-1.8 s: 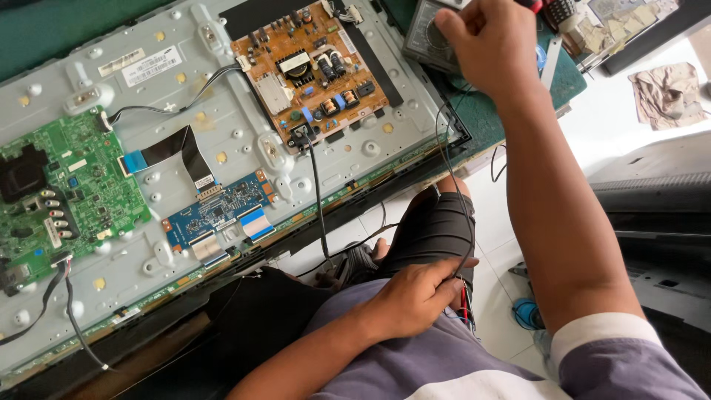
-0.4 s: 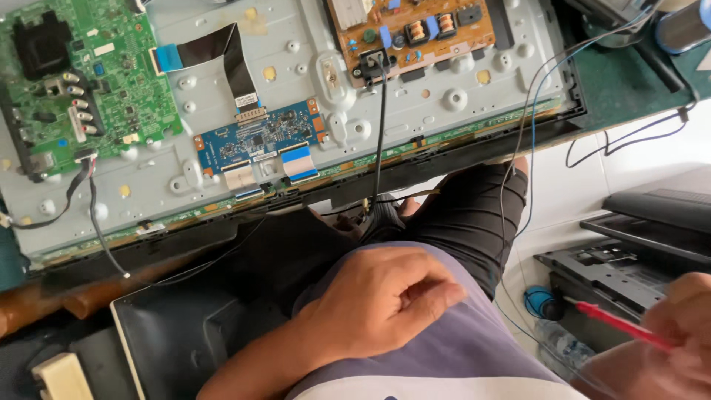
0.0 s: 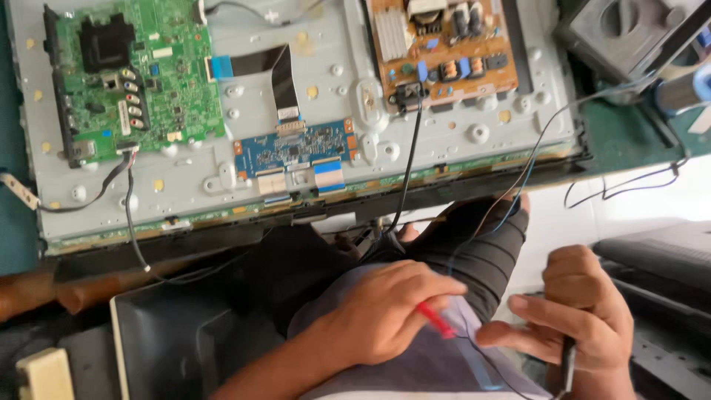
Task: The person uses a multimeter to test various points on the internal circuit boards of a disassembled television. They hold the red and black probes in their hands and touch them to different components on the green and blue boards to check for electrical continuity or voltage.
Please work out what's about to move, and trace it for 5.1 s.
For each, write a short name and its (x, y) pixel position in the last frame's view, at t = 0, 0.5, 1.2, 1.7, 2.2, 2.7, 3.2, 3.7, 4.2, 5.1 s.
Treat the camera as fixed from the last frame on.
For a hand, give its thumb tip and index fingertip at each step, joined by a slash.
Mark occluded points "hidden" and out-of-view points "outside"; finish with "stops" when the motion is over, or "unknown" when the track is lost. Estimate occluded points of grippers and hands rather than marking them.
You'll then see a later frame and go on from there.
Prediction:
red test probe: (434, 319) (323, 301) (452, 274) (473, 223) (505, 203) (507, 195) (508, 189) (503, 182) stops
black test probe: (568, 362) (601, 324) (650, 270) (583, 210) (593, 203) (621, 231) (563, 197) (562, 191) stops
left hand: (431, 321)/(457, 301) (347, 293)/(381, 277) (489, 263)/(494, 249) (501, 219)/(493, 202) (527, 201)/(525, 185) (524, 188)/(519, 177) (528, 185)/(520, 172) (524, 181)/(516, 169) stops
right hand: (497, 357)/(524, 316) outside (606, 272)/(609, 253) (568, 195)/(573, 196) (574, 190)/(583, 187) (586, 216)/(600, 208) (543, 192)/(551, 183) (536, 182)/(544, 179) stops

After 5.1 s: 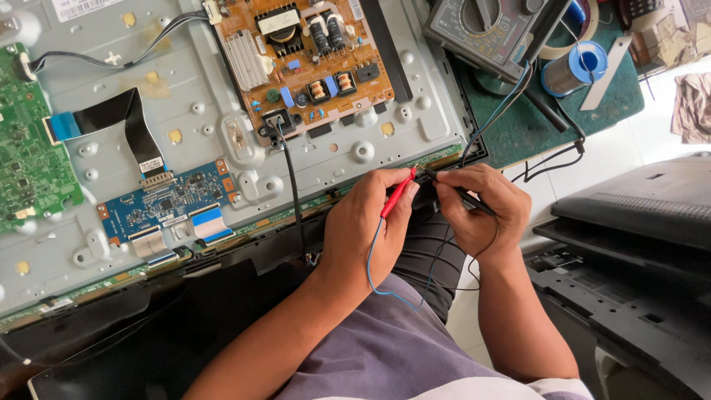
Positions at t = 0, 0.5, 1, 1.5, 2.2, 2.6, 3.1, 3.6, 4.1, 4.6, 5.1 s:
black test probe: (463, 194) (466, 195) (466, 194) (466, 194) (465, 194) (470, 195) (471, 197) (471, 197) (483, 198) (474, 194) (473, 192)
right hand: (436, 187)/(443, 187) (438, 187)/(443, 186) (440, 187)/(446, 185) (437, 186)/(445, 185) (438, 187)/(445, 185) (440, 187)/(444, 184) (445, 193)/(444, 185) (447, 192)/(445, 185) (459, 190)/(461, 180) (449, 186)/(455, 181) (448, 184)/(454, 181)

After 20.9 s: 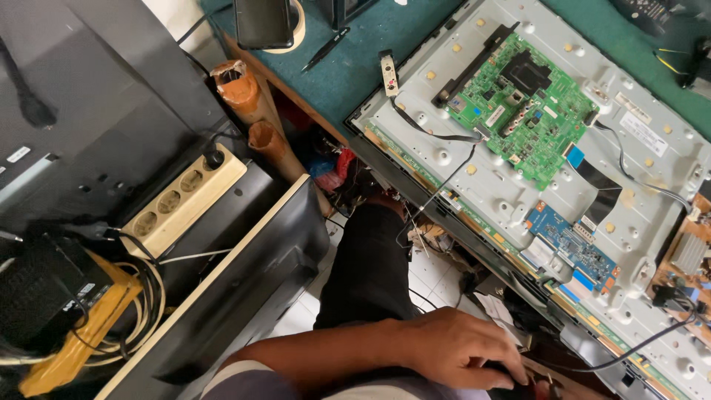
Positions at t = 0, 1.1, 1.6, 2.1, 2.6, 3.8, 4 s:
gray analog multimeter: outside outside outside outside outside (645, 163) (645, 163)
red test probe: hidden hidden (484, 338) (502, 352) (437, 306) (382, 265) (376, 262)
black test probe: hidden outside outside outside outside (566, 278) (513, 272)
left hand: (508, 389)/(524, 386) (435, 307)/(444, 313) (486, 353)/(488, 350) (513, 371)/(518, 368) (460, 314)/(472, 314) (412, 266)/(425, 253) (402, 260)/(415, 248)
right hand: (601, 390)/(601, 390) outside outside outside outside (560, 334)/(572, 340) (522, 298)/(511, 271)

